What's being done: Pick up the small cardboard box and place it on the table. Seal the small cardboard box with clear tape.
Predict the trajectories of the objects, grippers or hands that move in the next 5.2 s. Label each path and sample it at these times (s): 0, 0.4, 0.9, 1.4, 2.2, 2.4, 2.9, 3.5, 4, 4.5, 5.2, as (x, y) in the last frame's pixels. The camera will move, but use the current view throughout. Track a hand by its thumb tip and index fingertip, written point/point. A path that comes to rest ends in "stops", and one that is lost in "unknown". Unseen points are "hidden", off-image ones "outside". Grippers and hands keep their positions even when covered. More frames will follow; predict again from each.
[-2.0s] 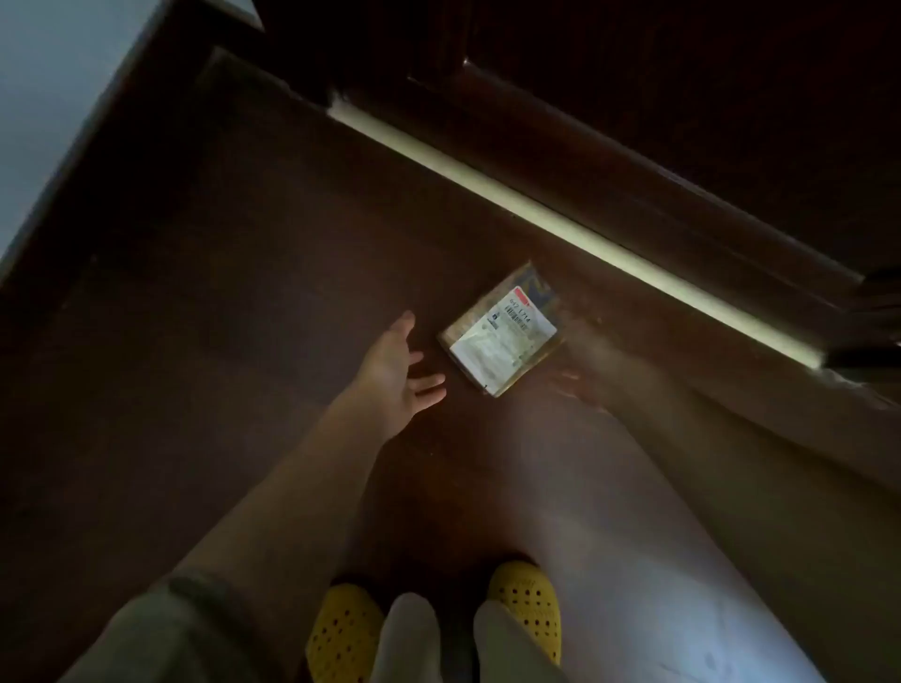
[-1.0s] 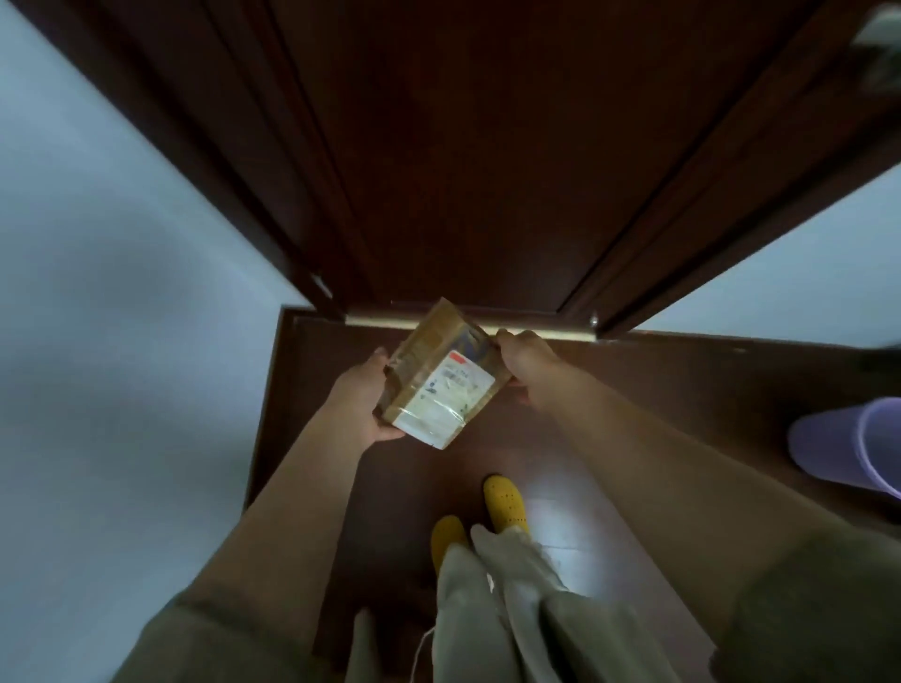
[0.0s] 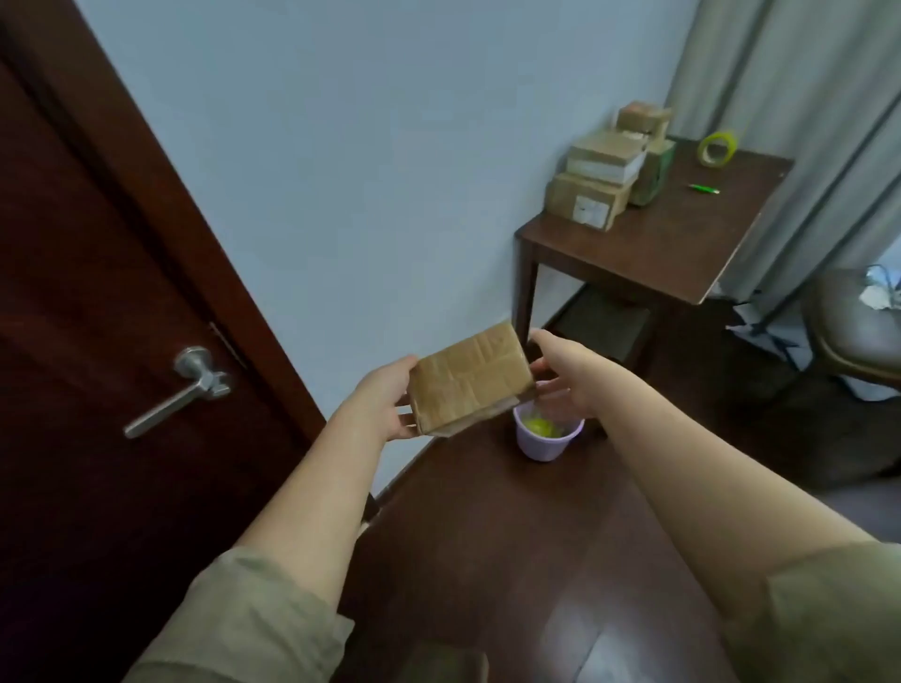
small cardboard box with white label: (470, 379) (621, 273) (772, 187) (879, 154) (838, 91) (803, 78) (750, 78) (731, 92) (728, 128) (731, 144) (731, 149)
left hand: (424, 363)/(429, 374) (576, 253)/(583, 266) (733, 164)/(741, 175) (853, 133)/(851, 146) (809, 82)/(807, 99) (775, 77)/(778, 86) (724, 82)/(729, 85) (709, 101)/(700, 115) (712, 144)/(709, 157) (705, 156)/(711, 164) (707, 158)/(705, 175)
right hand: (525, 335)/(523, 375) (691, 260)/(675, 278) (838, 195)/(824, 201) outside (881, 89)/(881, 89) (833, 75)/(837, 78) (767, 59)/(765, 70) (729, 77)/(734, 76) (717, 107)/(714, 118) (724, 130)/(728, 139) (733, 141)/(731, 156)

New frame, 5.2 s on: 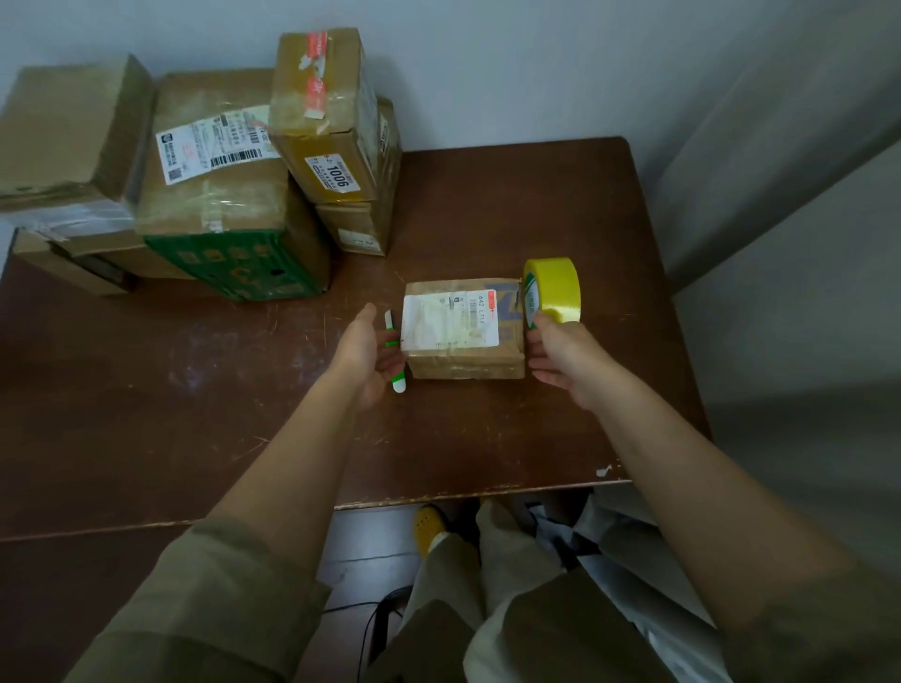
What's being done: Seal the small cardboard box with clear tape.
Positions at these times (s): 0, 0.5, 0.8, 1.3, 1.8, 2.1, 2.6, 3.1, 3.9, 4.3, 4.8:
small cardboard box with white label: (463, 330) (457, 316) (455, 320) (457, 317) (453, 316) (439, 305) (449, 306) stops
yellowish roll of clear tape: (550, 293) (550, 293) (550, 293) (550, 293) (550, 293) (550, 293) (551, 301) (575, 300) (649, 255) (630, 239) (595, 219)
green utility knife: (396, 359) (396, 359) (396, 359) (396, 359) (394, 344) (359, 350) (397, 367) stops
left hand: (376, 306)/(396, 332) (368, 276)/(394, 295) (390, 300)/(405, 298) (422, 345)/(396, 289) (434, 355)/(398, 313) (447, 341)/(420, 363) (473, 309)/(466, 312) (525, 339)/(515, 309) (583, 305)/(586, 306) (563, 284)/(560, 278) (452, 298)/(443, 278)
right hand: (536, 311)/(524, 334) (511, 280)/(516, 276) (507, 298)/(515, 266) (493, 333)/(496, 291) (503, 328)/(495, 310) (493, 309)/(470, 267) (524, 314)/(525, 310) (563, 300)/(552, 306) (681, 220)/(646, 227) (619, 222)/(611, 206) (539, 241)/(558, 224)

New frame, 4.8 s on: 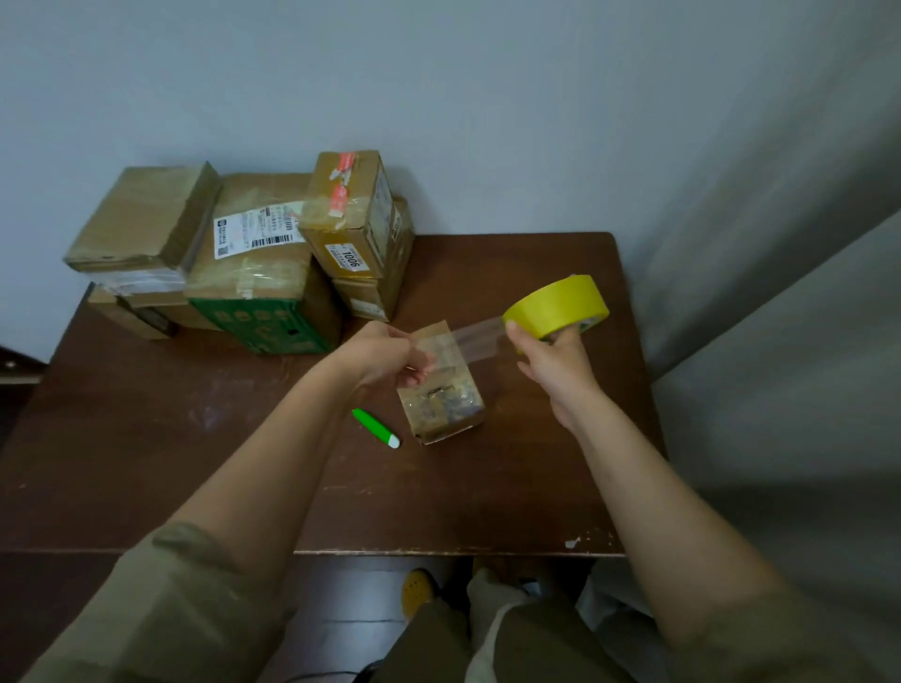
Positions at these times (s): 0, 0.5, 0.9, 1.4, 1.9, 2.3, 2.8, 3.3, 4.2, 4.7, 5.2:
small cardboard box with white label: (438, 383) (438, 383) (422, 382) (424, 381) (425, 381) (425, 381) (425, 381) (425, 381) (419, 373) (421, 372) (430, 378)
yellowish roll of clear tape: (556, 308) (489, 347) (482, 347) (481, 344) (478, 355) (455, 364) (470, 367) (471, 362) (464, 362) (456, 356) (448, 356)
left hand: (429, 367)/(423, 349) (389, 387)/(364, 358) (389, 394)/(365, 340) (396, 387)/(373, 346) (382, 389)/(378, 404) (375, 394)/(376, 411) (379, 398)/(380, 415) (392, 400)/(394, 412) (408, 377)/(370, 362) (428, 378)/(370, 368) (427, 348)/(405, 331)
right hand: (507, 324)/(526, 310) (446, 393)/(513, 312) (436, 396)/(492, 312) (433, 392)/(501, 309) (454, 366)/(515, 314) (440, 377)/(494, 323) (449, 381)/(502, 330) (454, 384)/(495, 336) (446, 383)/(481, 335) (444, 368)/(471, 325) (436, 373)/(449, 335)

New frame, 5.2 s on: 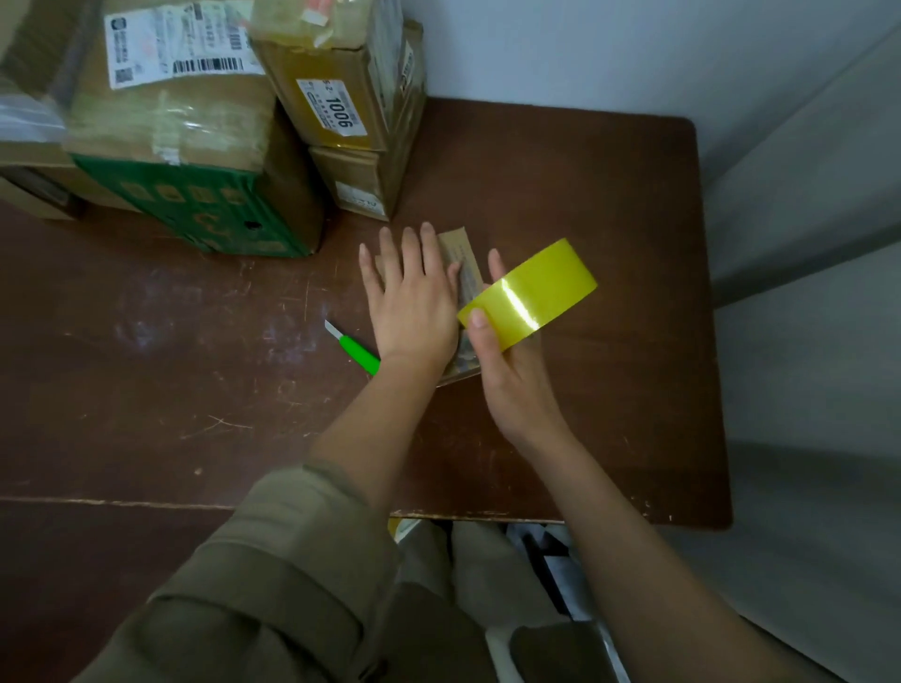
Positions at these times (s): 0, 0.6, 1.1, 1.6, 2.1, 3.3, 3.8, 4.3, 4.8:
small cardboard box with white label: (443, 303) (451, 301) (454, 300) (457, 300) (440, 306) (440, 305) (485, 278) (469, 302) (454, 311)
yellowish roll of clear tape: (529, 294) (546, 294) (615, 277) (598, 288) (573, 297) (571, 306) (616, 290) (565, 291) (582, 290)
left hand: (445, 263)/(414, 237) (431, 257)/(415, 234) (449, 249)/(414, 228) (489, 252)/(424, 219) (487, 263)/(433, 231) (445, 325)/(385, 293) (434, 304)/(441, 292) (479, 228)/(475, 216) (436, 254)/(430, 236)
right hand: (471, 306)/(493, 250) (516, 280)/(563, 229) (548, 268)/(642, 226) (521, 303)/(624, 239) (503, 308)/(594, 247) (499, 311)/(576, 249) (540, 294)/(647, 227) (488, 304)/(583, 223) (506, 287)/(598, 228)

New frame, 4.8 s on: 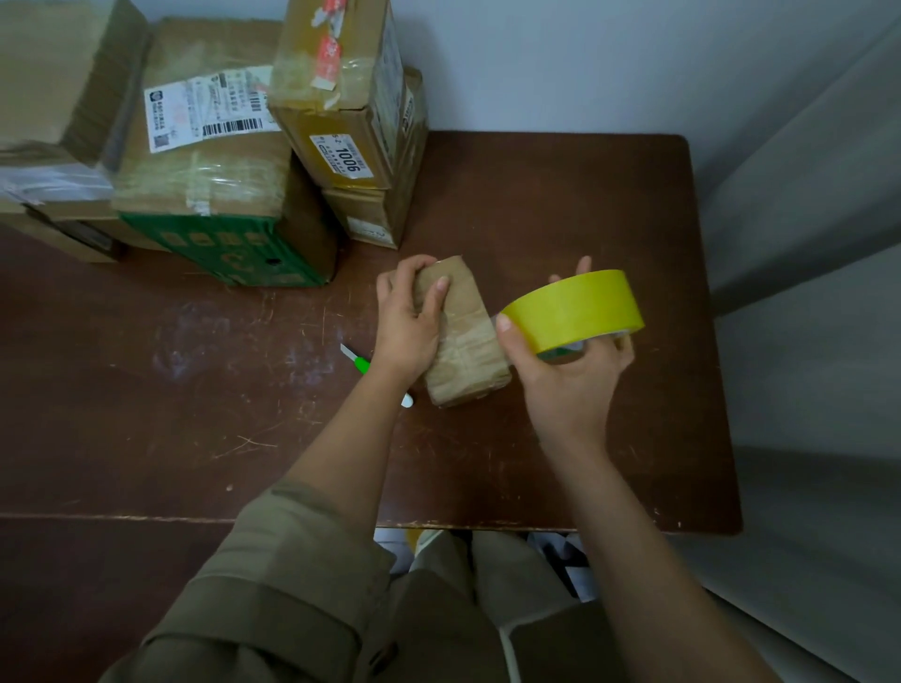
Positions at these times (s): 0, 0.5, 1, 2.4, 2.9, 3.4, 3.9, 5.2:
small cardboard box with white label: (460, 331) (461, 332) (457, 332) (436, 329) (453, 332) (467, 331) (467, 331) (479, 333)
yellowish roll of clear tape: (572, 313) (579, 322) (553, 336) (499, 317) (535, 312) (589, 282) (580, 294) (586, 290)
left hand: (441, 280)/(435, 263) (439, 280)/(433, 263) (431, 278)/(429, 263) (431, 295)/(391, 265) (427, 314)/(411, 291) (434, 316)/(420, 290) (434, 315)/(419, 288) (473, 283)/(434, 271)
right hand: (501, 313)/(584, 255) (518, 327)/(591, 282) (500, 331)/(540, 312) (431, 330)/(458, 321) (470, 330)/(541, 256) (502, 304)/(542, 273) (528, 290)/(556, 314) (528, 298)/(563, 299)

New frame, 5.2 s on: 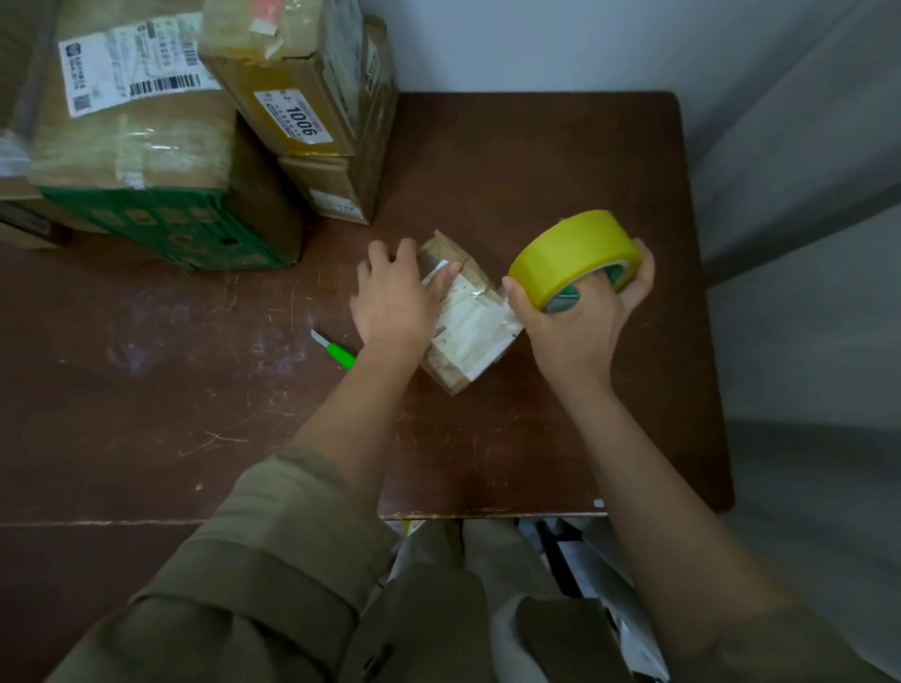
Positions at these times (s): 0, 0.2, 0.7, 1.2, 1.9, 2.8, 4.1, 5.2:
small cardboard box with white label: (460, 313) (460, 311) (463, 312) (461, 314) (437, 313) (464, 292) (471, 301) (465, 303)
yellowish roll of clear tape: (573, 262) (578, 235) (574, 256) (563, 270) (568, 277) (540, 254) (592, 231) (575, 264)
left hand: (452, 259)/(410, 247) (454, 260)/(410, 252) (450, 257)/(414, 259) (425, 256)/(397, 243) (480, 243)/(428, 225) (481, 247)/(430, 208) (461, 276)/(417, 247) (454, 277)/(412, 255)
right hand: (509, 272)/(548, 273) (506, 257)/(553, 210) (516, 268)/(553, 281) (508, 287)/(549, 297) (519, 283)/(543, 289) (483, 277)/(528, 179) (520, 253)/(541, 219) (526, 256)/(547, 262)

